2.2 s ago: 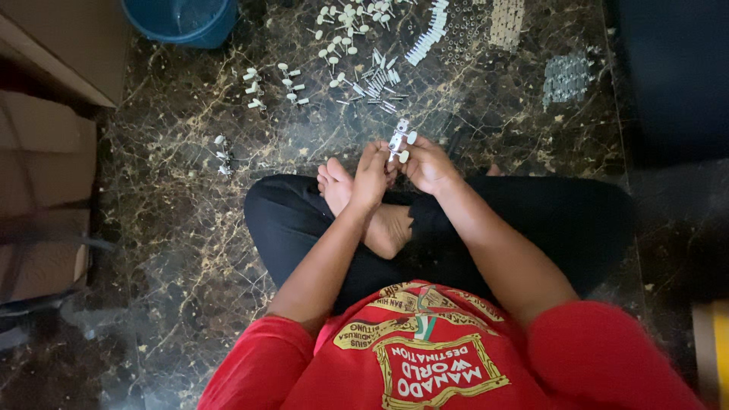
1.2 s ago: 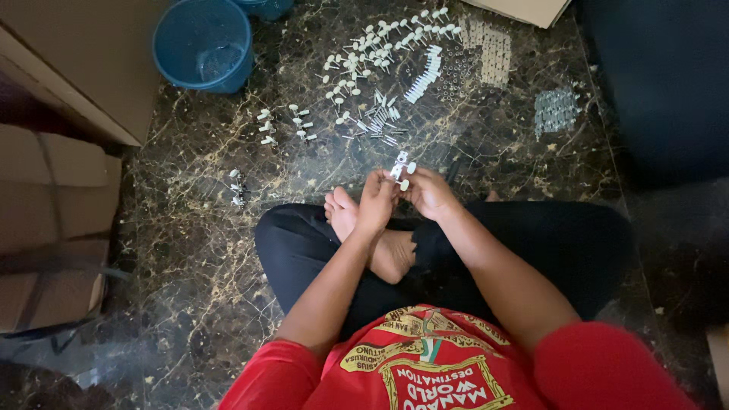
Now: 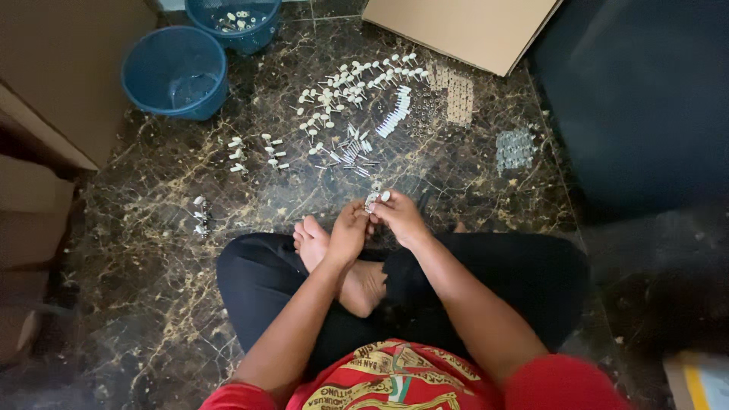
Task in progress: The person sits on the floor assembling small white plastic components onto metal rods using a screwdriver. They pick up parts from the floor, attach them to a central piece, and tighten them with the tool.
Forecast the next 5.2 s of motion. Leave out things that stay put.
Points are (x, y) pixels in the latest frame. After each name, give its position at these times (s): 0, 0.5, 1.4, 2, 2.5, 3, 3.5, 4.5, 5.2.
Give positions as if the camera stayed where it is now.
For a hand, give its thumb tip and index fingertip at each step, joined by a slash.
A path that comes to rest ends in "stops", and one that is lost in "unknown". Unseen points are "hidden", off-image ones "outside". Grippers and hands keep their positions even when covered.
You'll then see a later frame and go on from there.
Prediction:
right hand: (367, 205)/(371, 201) (373, 206)/(374, 202) (377, 203)/(377, 200) (401, 185)/(400, 191) (384, 204)/(386, 205) (391, 199)/(385, 201) (385, 204)/(387, 200) (407, 183)/(393, 171) (374, 205)/(372, 204)

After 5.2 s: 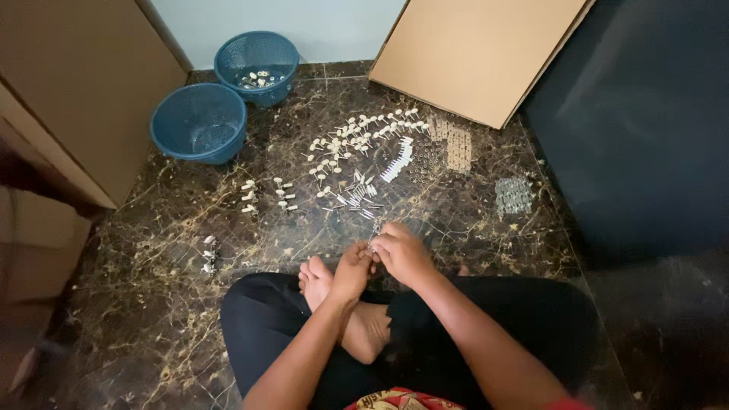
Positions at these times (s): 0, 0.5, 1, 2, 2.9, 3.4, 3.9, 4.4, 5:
black-handled screwdriver: hidden hidden hidden (424, 250) (450, 230) (411, 267) (406, 264) (414, 266) (404, 274)
right hand: (377, 247)/(375, 246) (376, 247)/(379, 248) (376, 244)/(378, 249) (424, 235)/(427, 236) (437, 224)/(451, 213) (396, 249)/(402, 236) (393, 250)/(399, 240) (395, 250)/(398, 234) (391, 251)/(391, 240)

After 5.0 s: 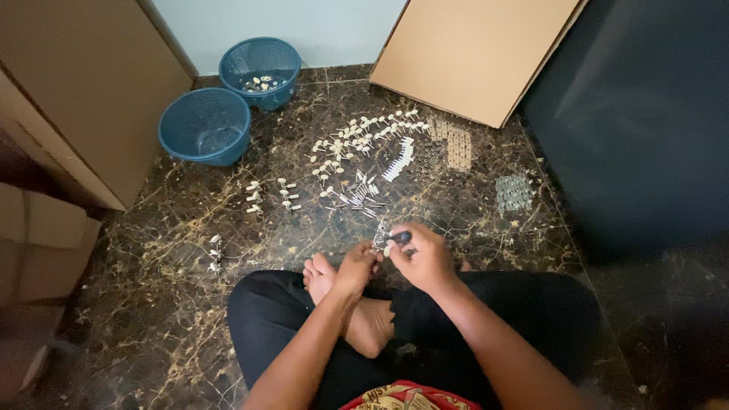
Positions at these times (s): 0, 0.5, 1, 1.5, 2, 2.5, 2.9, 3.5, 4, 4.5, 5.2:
right hand: (393, 245)/(393, 234) (399, 240)/(397, 230) (389, 234)/(387, 217) (396, 239)/(393, 236) (400, 240)/(397, 237) (394, 247)/(403, 247) (394, 236)/(406, 246) (388, 245)/(401, 251) (392, 252)/(404, 255) (387, 249)/(388, 248) (388, 249)/(401, 258)

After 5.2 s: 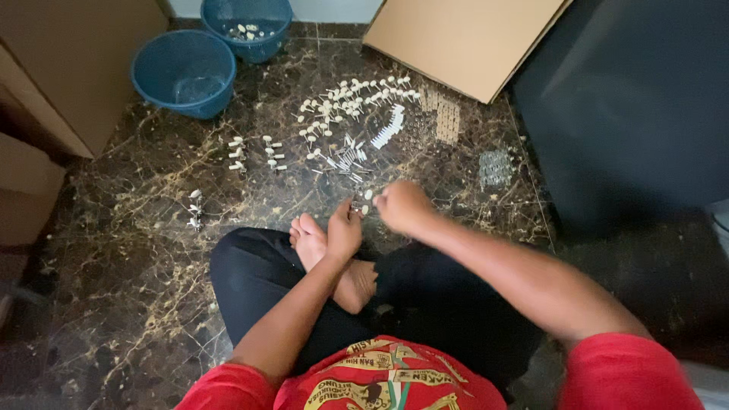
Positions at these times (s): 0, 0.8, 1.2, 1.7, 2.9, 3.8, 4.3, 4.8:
left hand: (353, 213)/(359, 205) (355, 224)/(362, 213) (354, 226)/(361, 214) (355, 224)/(363, 216) (356, 225)/(361, 214) (354, 224)/(361, 214) (353, 223)/(358, 211) (356, 221)/(359, 223)
right hand: (376, 207)/(387, 217) (384, 228)/(384, 205) (376, 208)/(390, 208) (378, 213)/(381, 196) (370, 209)/(382, 207) (372, 205)/(379, 200) (372, 205)/(382, 195) (377, 201)/(380, 183)

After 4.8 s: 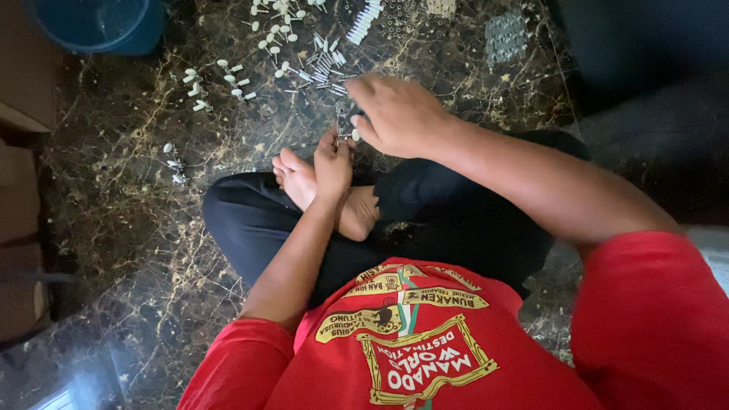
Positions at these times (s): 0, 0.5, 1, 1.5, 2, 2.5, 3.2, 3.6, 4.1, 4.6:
black-handled screwdriver: (357, 114) (346, 121) (342, 123) (346, 125) (347, 123) (350, 119) (354, 114) (357, 112) (354, 113) hidden
left hand: (343, 141)/(347, 143) (342, 142)/(347, 128) (343, 141)/(347, 128) (338, 141)/(344, 129) (339, 142)/(340, 126) (339, 142)/(342, 126) (335, 140)/(336, 124) (334, 139)/(332, 124) (336, 141)/(342, 134) (346, 141)/(348, 123)
right hand: (354, 117)/(353, 93) (354, 124)/(354, 114) (350, 125)/(341, 113) (353, 136)/(351, 118) (351, 128)/(351, 120) (347, 127)/(354, 120) (355, 116)/(356, 112) (360, 111)/(359, 105) (353, 123)/(361, 116) (343, 124)/(355, 120)

